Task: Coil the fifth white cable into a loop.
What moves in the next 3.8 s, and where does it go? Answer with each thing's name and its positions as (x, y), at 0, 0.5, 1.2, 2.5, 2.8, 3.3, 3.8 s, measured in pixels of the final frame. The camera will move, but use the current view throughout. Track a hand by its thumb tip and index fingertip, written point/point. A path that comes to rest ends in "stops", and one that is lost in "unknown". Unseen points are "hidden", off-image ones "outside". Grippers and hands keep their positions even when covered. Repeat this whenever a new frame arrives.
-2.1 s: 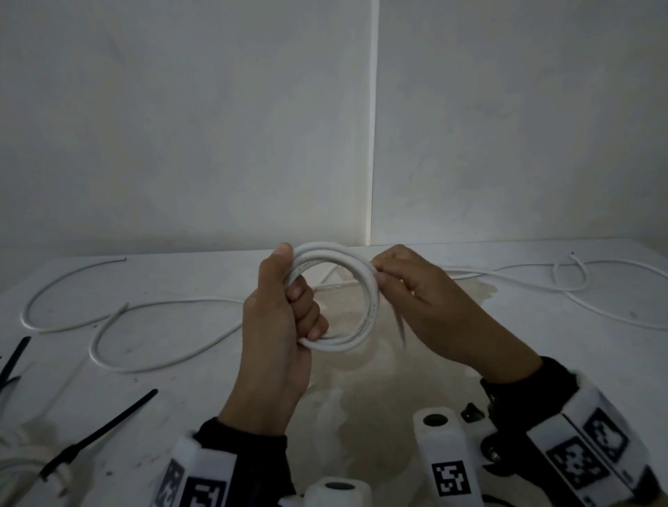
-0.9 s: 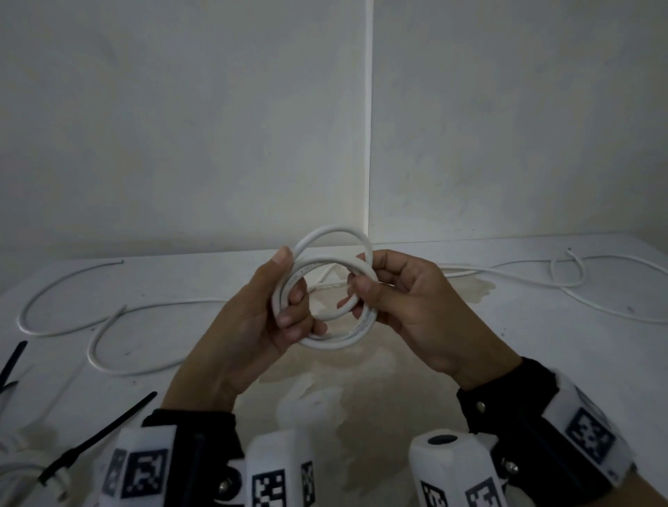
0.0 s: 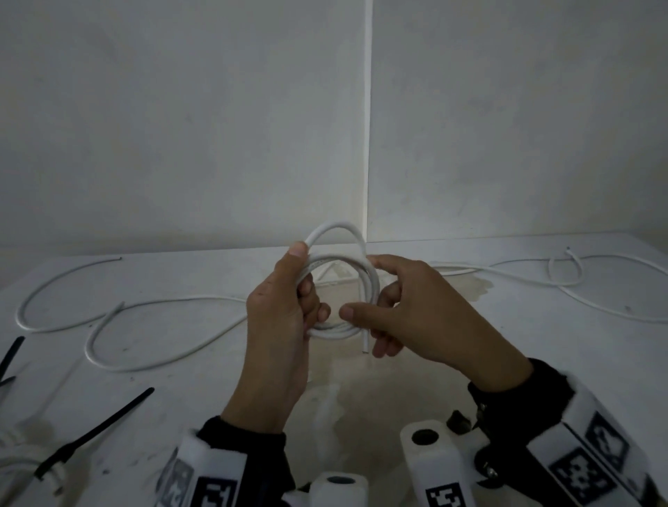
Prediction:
white cable: (336, 287) (310, 292) (340, 294) (338, 309) (348, 312) (341, 291) (364, 313)
left hand: (298, 241)/(306, 277) (264, 240)/(262, 270) (296, 246)/(307, 287) (300, 260)/(336, 301) (324, 247)/(326, 293) (296, 245)/(322, 292) (332, 249)/(338, 299)
right hand: (334, 310)/(345, 255) (362, 339)/(349, 275) (360, 252)/(338, 254) (349, 269)/(333, 266) (348, 258)/(338, 237) (366, 252)/(348, 264) (361, 254)/(345, 279)

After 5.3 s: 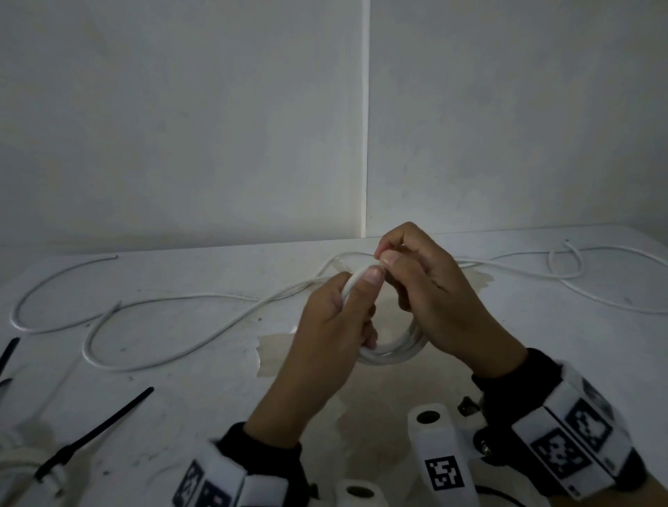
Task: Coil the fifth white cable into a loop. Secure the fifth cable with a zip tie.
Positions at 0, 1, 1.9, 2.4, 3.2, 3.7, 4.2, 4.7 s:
white cable: (384, 316) (494, 349) (574, 404) (537, 394) (429, 368) (416, 377) (400, 377) (405, 377)
black zip tie: hidden hidden outside outside (446, 369) (433, 374) (415, 385) (412, 391)
left hand: (378, 271)/(378, 304) (481, 284)/(467, 337) (555, 318)/(546, 380) (516, 320)/(498, 370) (436, 335)/(426, 361) (412, 327)/(418, 352) (390, 321)/(385, 345) (382, 312)/(400, 329)
right hand: (381, 251)/(374, 266) (519, 296)/(501, 294) outside outside (448, 371)/(462, 364) (428, 364)/(470, 374) (409, 367)/(453, 391) (408, 372)/(449, 404)

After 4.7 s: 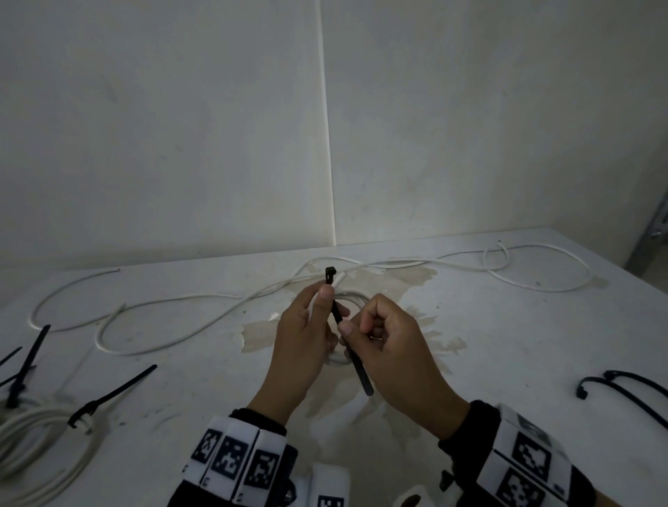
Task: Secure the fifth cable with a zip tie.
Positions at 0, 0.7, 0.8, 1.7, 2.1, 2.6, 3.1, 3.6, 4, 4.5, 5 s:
white cable: (343, 327) (345, 335) (345, 338) (352, 346) (352, 344) (362, 355) (371, 363) (368, 364) (375, 370) (358, 351) (320, 344)
black zip tie: (345, 332) (341, 297) (341, 297) (341, 299) (335, 298) (344, 303) (354, 316) (347, 293) (356, 291) (350, 268) (318, 273)
left hand: (325, 281)/(341, 296) (326, 288)/(340, 280) (326, 289)/(339, 278) (328, 289)/(343, 283) (324, 288)/(341, 286) (337, 297)/(352, 297) (349, 302)/(366, 308) (352, 304)/(365, 309) (361, 304)/(369, 319) (350, 290)/(356, 306) (288, 292)/(320, 329)
right hand: (342, 319)/(363, 332) (340, 289)/(336, 321) (342, 290)/(342, 325) (341, 293)/(350, 330) (337, 296)/(338, 311) (346, 278)/(356, 287) (345, 287)/(342, 302) (334, 284)/(341, 296) (341, 277)/(349, 291) (338, 257)/(344, 269) (333, 281)/(334, 313)

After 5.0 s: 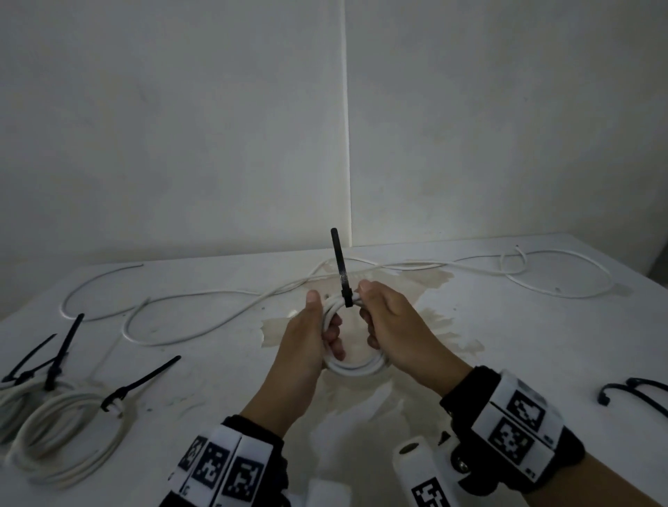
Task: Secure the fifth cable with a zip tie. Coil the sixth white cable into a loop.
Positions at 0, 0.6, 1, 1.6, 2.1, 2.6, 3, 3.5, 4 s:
white cable: (354, 335) (299, 350) (192, 387) (77, 427) (71, 448) (78, 408) stops
black zip tie: (342, 271) (312, 278) (236, 310) (156, 339) (140, 373) (151, 359) stops
white cable: (313, 272) (313, 272) (313, 272) (313, 272) (313, 272) (313, 272) (313, 272) (287, 300) (314, 248)
left hand: (313, 288)/(343, 324) (287, 295)/(296, 334) (203, 321)/(217, 358) (74, 383)/(81, 368) (54, 389)/(65, 385) (65, 374)/(60, 365) (151, 316)/(145, 312) (212, 308)/(209, 291) (225, 252)/(219, 260)
right hand: (356, 279)/(356, 310) (331, 292)/(315, 312) (245, 323)/(235, 360) (167, 351)/(146, 379) (133, 399)/(143, 394) (144, 377)/(168, 369) (225, 325)/(234, 317) (232, 314)/(237, 311) (284, 237)/(284, 241)

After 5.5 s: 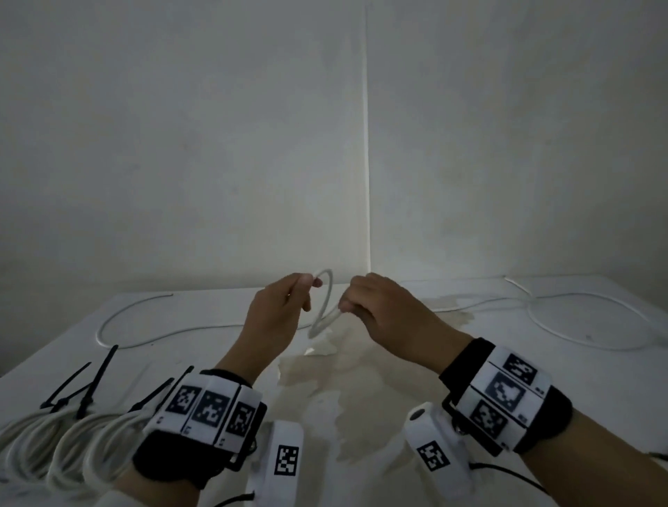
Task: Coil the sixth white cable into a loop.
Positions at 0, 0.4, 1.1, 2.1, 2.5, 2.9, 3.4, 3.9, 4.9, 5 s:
white cable: (339, 307) (354, 302) (353, 333) (359, 327) (361, 318) (364, 318) (347, 318) (365, 327) (351, 313) (338, 300)
left hand: (305, 270)/(321, 286) (340, 286)/(352, 314) (336, 287)/(353, 317) (343, 289)/(347, 302) (324, 300)/(338, 301) (342, 310)/(331, 300) (322, 297)/(316, 294) (340, 295)/(341, 325) (324, 279)/(335, 308) (299, 274)/(310, 304)
right hand: (337, 299)/(341, 310) (352, 287)/(362, 296) (361, 291)/(351, 307) (368, 286)/(361, 304) (376, 281)/(369, 294) (376, 277)/(370, 291) (361, 284)/(367, 305) (376, 288)/(377, 306) (372, 283)/(368, 299) (375, 296)/(367, 299)

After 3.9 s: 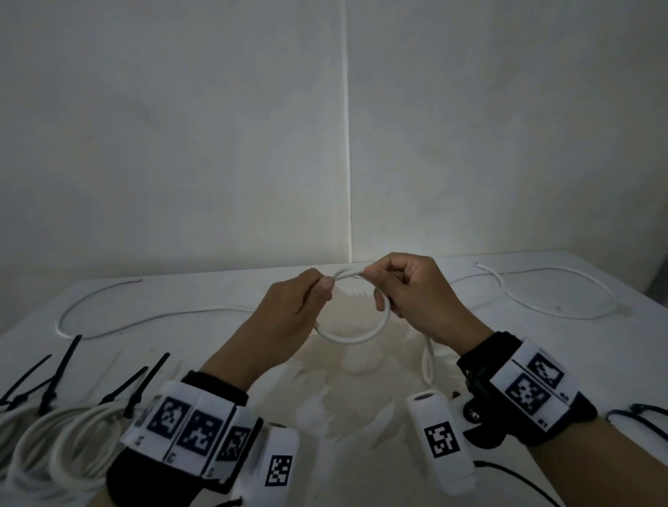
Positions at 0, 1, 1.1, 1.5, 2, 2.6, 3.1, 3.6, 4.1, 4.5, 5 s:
white cable: (352, 305) (336, 291) (322, 279) (299, 267) (277, 299) (317, 316) (334, 320) (338, 315) (325, 301) (327, 298) (332, 305)
left hand: (327, 273)/(328, 304) (309, 257)/(322, 287) (283, 253)/(295, 284) (239, 257)/(231, 284) (254, 265)/(244, 289) (307, 282)/(312, 311) (300, 267)/(308, 313) (314, 269)/(317, 302) (297, 263)/(305, 291) (296, 268)/(307, 296) (302, 269)/(308, 294)
right hand: (363, 265)/(365, 284) (360, 261)/(356, 277) (362, 273)/(354, 277) (400, 271)/(398, 273) (335, 346)/(318, 339) (295, 302)/(306, 293) (315, 275)/(318, 293) (332, 262)/(317, 274) (349, 259)/(339, 281) (340, 273)/(343, 283) (359, 252)/(350, 267)

